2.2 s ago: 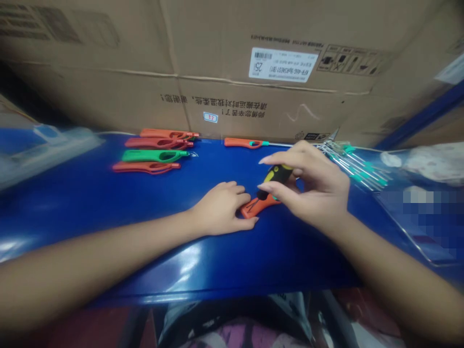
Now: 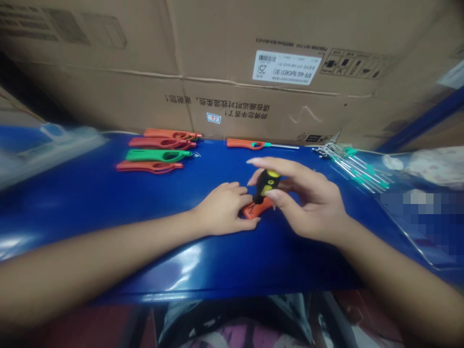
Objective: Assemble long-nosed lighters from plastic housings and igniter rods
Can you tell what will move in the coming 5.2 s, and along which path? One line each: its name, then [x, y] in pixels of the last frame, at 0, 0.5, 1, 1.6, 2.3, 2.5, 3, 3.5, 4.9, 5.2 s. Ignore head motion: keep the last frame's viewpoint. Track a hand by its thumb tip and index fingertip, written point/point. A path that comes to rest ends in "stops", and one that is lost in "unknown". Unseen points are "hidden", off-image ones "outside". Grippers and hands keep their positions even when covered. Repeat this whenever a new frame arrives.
black and yellow screwdriver: [265, 187] [270, 186] [270, 178] [267, 186] [266, 193] [271, 191] [270, 183] [268, 183] [267, 189] [264, 193]
right hand: [266, 192]/[250, 162] [263, 194]/[257, 173] [270, 181]/[262, 155] [275, 184]/[257, 164] [273, 198]/[255, 177] [269, 197]/[261, 178] [280, 179]/[262, 161] [272, 185]/[257, 162] [273, 194]/[253, 165] [275, 197]/[248, 173]

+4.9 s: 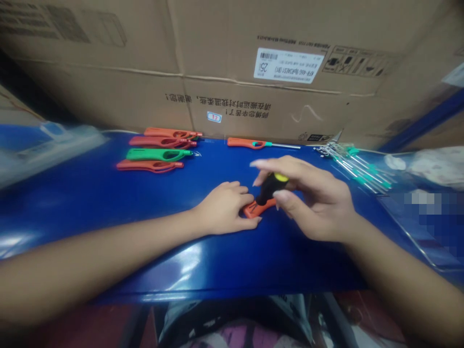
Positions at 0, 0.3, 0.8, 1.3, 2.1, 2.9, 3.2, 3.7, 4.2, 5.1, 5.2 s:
black and yellow screwdriver: [268, 189] [266, 193] [275, 185] [270, 185] [266, 184] hidden [436, 148] [405, 164] [385, 158] [371, 161] [371, 161]
orange long-nosed lighter: [266, 204] [262, 207] [266, 203] [267, 202] [264, 205] [277, 195] [263, 167] [258, 148] stops
left hand: [259, 219]/[246, 213] [259, 219]/[249, 212] [260, 220]/[245, 214] [259, 219]/[246, 213] [258, 219]/[248, 211] [251, 201]/[253, 195] [240, 167]/[243, 162] [243, 152]/[242, 147] [253, 165]/[246, 170] [176, 152]/[170, 156] [176, 157]/[170, 155]
right hand: [274, 194]/[255, 165] [277, 197]/[249, 173] [268, 186]/[261, 170] [277, 183]/[256, 154] [276, 188]/[254, 158] [313, 151]/[318, 153] [329, 165]/[324, 152] [329, 176]/[323, 170] [328, 167]/[326, 163] [306, 175]/[293, 163] [304, 175]/[293, 163]

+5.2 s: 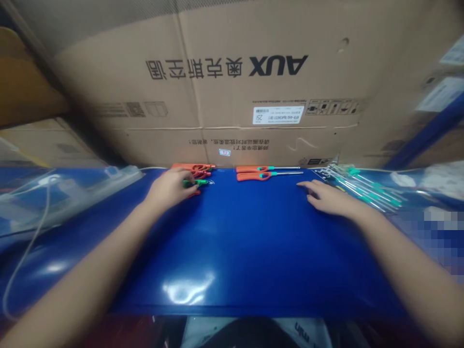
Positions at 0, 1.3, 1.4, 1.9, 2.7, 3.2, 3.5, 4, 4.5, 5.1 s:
green lighter housing half: [197, 184] [187, 186] [187, 186] [239, 216] [254, 216] stops
green lighter housing half: [197, 182] [187, 185] [187, 184] [240, 213] [260, 201] [261, 234] [261, 235] [260, 230] stops
left hand: [196, 186]/[192, 185] [196, 190]/[194, 188] [195, 190]/[193, 190] [242, 222]/[239, 221] [241, 219]/[241, 203] [241, 218]/[243, 209] [243, 216]/[243, 210] [240, 226]/[248, 221] stops
right hand: [308, 196]/[296, 185] [287, 204]/[280, 201] [287, 205]/[280, 202] [272, 219]/[258, 205] [279, 198]/[278, 202] [279, 226]/[296, 234] [276, 228]/[288, 226] [273, 227]/[271, 225] [275, 226]/[272, 225] [273, 226]/[267, 222]

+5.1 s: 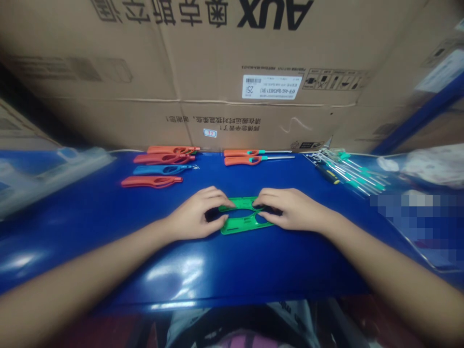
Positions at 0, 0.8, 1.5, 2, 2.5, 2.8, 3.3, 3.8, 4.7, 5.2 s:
green lighter housing half: [243, 203] [243, 200] [246, 199] [240, 194] stops
green lighter housing half: [246, 223] [247, 221] [251, 218] [261, 215] [261, 215] [261, 215] [261, 215] [261, 215] [252, 211] [253, 210]
metal igniter rod with wires: hidden hidden hidden hidden [346, 166] [338, 158] [279, 185] [273, 197] [275, 211] [278, 214]
left hand: [227, 216]/[237, 210] [228, 213]/[236, 208] [235, 227]/[243, 206] [244, 223]/[249, 200] [243, 220]/[250, 203] [242, 217]/[250, 206] [231, 217]/[238, 206] [234, 207]/[230, 202] [237, 212]/[244, 206] [238, 215]/[246, 210]
right hand: [261, 214]/[255, 210] [259, 213]/[252, 208] [263, 209]/[261, 207] [280, 178]/[282, 181] [342, 175]/[338, 174] [337, 164]/[338, 162] [275, 186]/[276, 186] [267, 201]/[272, 205] [275, 216]/[277, 217] [284, 215]/[279, 218]

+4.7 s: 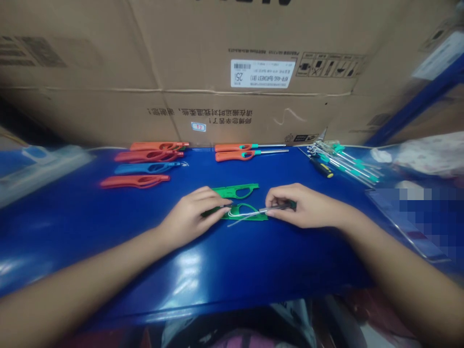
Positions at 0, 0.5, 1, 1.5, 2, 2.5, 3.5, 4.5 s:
left hand: [228, 212]/[235, 205] [229, 215]/[237, 209] [230, 213]/[237, 208] [230, 212]/[237, 207] [230, 212]/[237, 205] [232, 211]/[238, 207] [231, 212]/[234, 210] [233, 222]/[237, 214]
right hand: [268, 215]/[271, 214] [278, 212]/[273, 215] [276, 209]/[275, 212] [261, 206]/[264, 210] [258, 210]/[265, 212] [258, 210]/[264, 213] [259, 210]/[266, 214] [253, 212]/[256, 216]

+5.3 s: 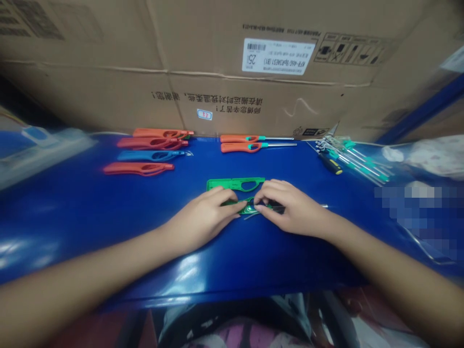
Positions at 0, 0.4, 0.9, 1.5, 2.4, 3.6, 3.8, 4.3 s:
right hand: [258, 208]/[256, 207] [260, 216]/[254, 214] [269, 215]/[268, 216] [262, 211]/[258, 212] [262, 211]/[261, 214] [265, 206]/[260, 210] stops

